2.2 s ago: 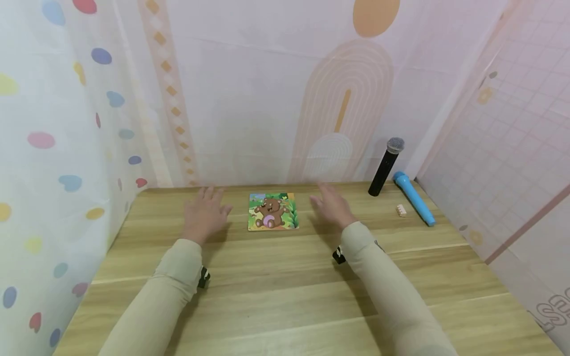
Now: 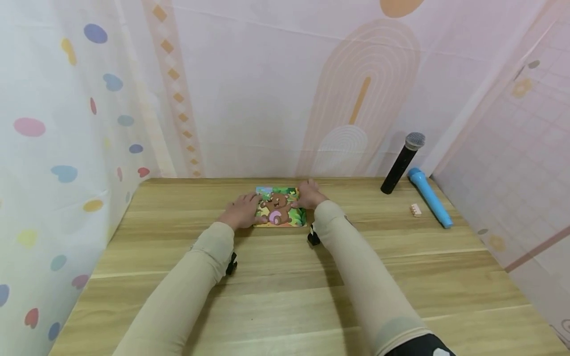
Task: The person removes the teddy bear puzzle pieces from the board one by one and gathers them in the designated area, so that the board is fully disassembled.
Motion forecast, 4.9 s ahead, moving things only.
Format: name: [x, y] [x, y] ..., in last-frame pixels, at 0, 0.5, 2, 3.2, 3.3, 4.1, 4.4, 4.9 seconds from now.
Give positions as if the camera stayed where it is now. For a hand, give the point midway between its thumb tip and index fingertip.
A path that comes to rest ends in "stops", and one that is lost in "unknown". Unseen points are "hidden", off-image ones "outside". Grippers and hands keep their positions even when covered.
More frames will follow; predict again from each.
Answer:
green corner puzzle piece: [294, 193] [294, 193] [294, 193] [294, 193] [295, 192] [309, 189] [314, 189] [327, 189]
right hand: [282, 199] [282, 198] [283, 193] [283, 192] [284, 192] [299, 189] [303, 188] [317, 188]

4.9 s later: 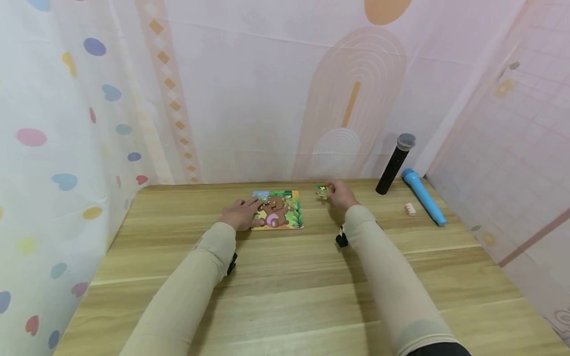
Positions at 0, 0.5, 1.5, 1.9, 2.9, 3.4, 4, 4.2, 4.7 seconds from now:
green corner puzzle piece: [322, 191] [340, 194] [360, 196] stops
right hand: [313, 190] [331, 192] [351, 194] [352, 188] [317, 185] [307, 184] [288, 194] [284, 195] [274, 197]

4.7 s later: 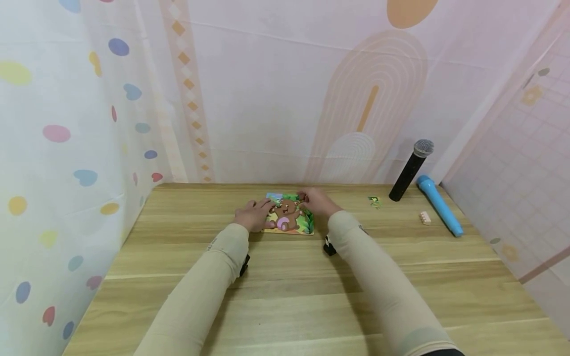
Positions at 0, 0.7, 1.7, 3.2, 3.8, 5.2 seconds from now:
brown and green edge puzzle piece: [289, 201] [289, 201] [288, 200] [290, 199] [301, 200] [337, 200]
right hand: [285, 199] [281, 201] [279, 200] [284, 199] [292, 200] [326, 199]

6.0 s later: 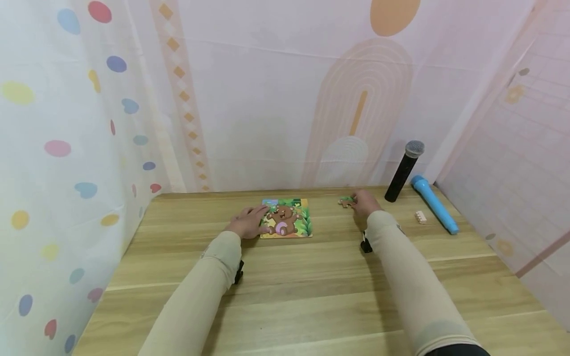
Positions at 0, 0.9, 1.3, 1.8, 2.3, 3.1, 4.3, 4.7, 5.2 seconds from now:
right hand: [337, 203] [343, 203] [333, 194] [305, 194] [279, 201] [264, 206] stops

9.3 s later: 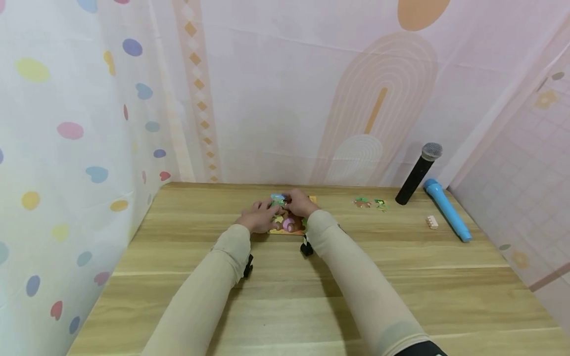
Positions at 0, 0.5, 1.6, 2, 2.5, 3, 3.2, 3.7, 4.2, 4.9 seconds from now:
blue and green corner puzzle piece: [278, 200] [279, 201] [300, 198] [316, 198] [327, 200] [335, 201] [338, 201] [342, 202] stops
right hand: [268, 201] [269, 201] [290, 196] [306, 196] [317, 198] [324, 199] [327, 199] [332, 201] [328, 198] [297, 214]

